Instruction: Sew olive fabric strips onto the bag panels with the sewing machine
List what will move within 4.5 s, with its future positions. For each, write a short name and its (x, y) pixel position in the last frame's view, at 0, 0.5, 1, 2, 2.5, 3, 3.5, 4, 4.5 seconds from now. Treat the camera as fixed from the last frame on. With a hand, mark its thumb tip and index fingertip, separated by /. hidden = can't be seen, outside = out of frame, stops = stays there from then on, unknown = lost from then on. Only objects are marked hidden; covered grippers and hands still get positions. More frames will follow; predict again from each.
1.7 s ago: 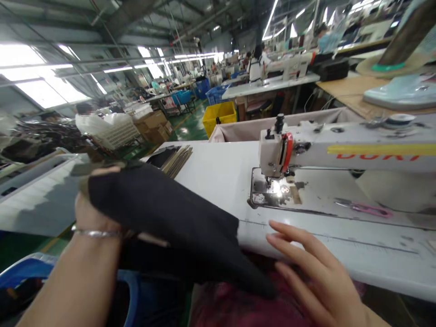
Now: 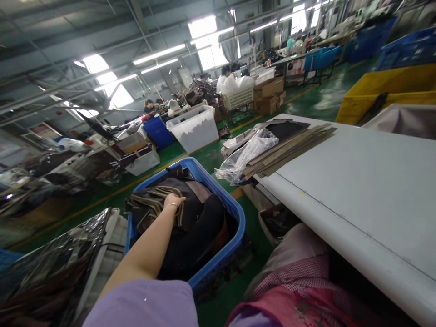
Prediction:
olive bag panel with zippers and black lining: (187, 202) (234, 205) outside hidden hidden hidden hidden hidden hidden

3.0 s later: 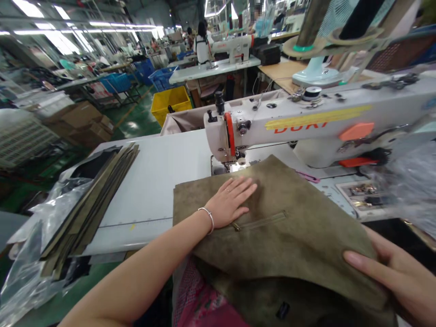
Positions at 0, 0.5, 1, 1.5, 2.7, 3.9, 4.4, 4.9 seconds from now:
olive bag panel with zippers and black lining: (272, 241) (258, 232) (269, 225) (265, 227) (239, 204) (214, 216) stops
left hand: (249, 210)/(255, 188) (247, 197)/(260, 199) (258, 201)/(264, 193) (253, 180)/(251, 178) (227, 199)/(224, 185) (112, 185)/(105, 182) unknown
right hand: (343, 255)/(330, 228) (302, 257)/(265, 231) (308, 229)/(310, 211) (301, 252)/(299, 245) (258, 193)/(256, 173) unknown

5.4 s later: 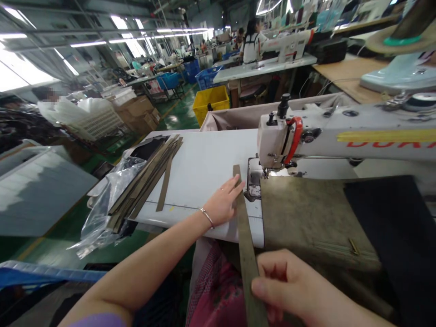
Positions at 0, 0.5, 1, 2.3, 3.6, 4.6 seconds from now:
olive bag panel with zippers and black lining: (334, 236) (331, 239) hidden (320, 237) (324, 235) (324, 235)
olive fabric strip: (247, 250) (268, 252) (272, 244) (275, 239) (275, 241) (257, 215)
left hand: (239, 205)/(245, 184) (258, 198)/(268, 190) (262, 202)/(272, 193) (265, 196)/(273, 190) (264, 193)/(273, 188) (254, 192)/(267, 185)
right hand: (250, 290)/(269, 303) (276, 204)/(271, 184) unknown

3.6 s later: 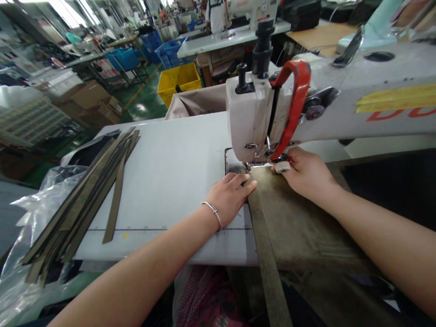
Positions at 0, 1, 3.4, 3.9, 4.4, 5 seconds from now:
olive bag panel with zippers and black lining: (324, 241) (324, 241) (307, 206) (328, 234) (342, 261) (342, 257)
olive fabric strip: (266, 254) (239, 218) hidden hidden (270, 318) (273, 315)
left hand: (247, 193)/(257, 184) (235, 190)/(250, 180) unknown
right hand: (277, 163)/(275, 161) outside outside outside unknown

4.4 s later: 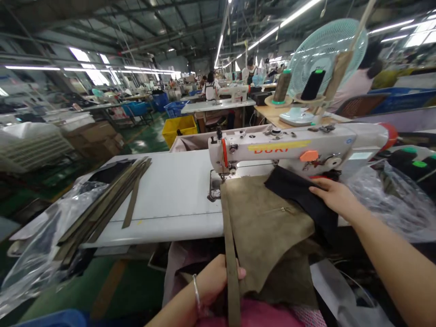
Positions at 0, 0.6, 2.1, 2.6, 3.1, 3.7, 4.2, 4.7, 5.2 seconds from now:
olive bag panel with zippers and black lining: (272, 227) (275, 228) (275, 221) (268, 210) (264, 204) (259, 204) (264, 216) (264, 214) (237, 225)
olive fabric strip: (230, 254) (233, 257) (232, 231) (231, 222) (230, 219) (224, 209) stops
left hand: (250, 274)/(240, 277) (248, 275)/(248, 273) (227, 228)/(234, 217) (226, 211)/(232, 203) (225, 198)/(230, 192) (207, 215)/(214, 205) (206, 254)/(203, 246) (207, 252)/(206, 251) (140, 228)/(144, 221)

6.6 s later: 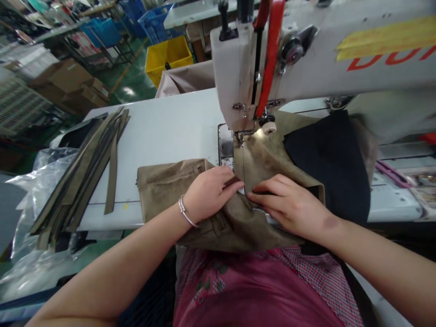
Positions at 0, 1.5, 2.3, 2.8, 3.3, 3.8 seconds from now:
olive bag panel with zippers and black lining: (255, 186) (255, 184) (248, 185) (236, 175) (240, 167) (227, 180)
olive fabric strip: (239, 168) (244, 178) (244, 162) (240, 159) (238, 161) (237, 164)
left hand: (243, 185)/(239, 187) (244, 195)/(250, 187) (238, 163)/(244, 160) (262, 226)/(264, 197) unknown
right hand: (263, 205)/(247, 198) (261, 203)/(256, 204) (254, 171)/(252, 175) (254, 169)/(253, 172) (255, 166)/(256, 170) (253, 166)/(250, 168)

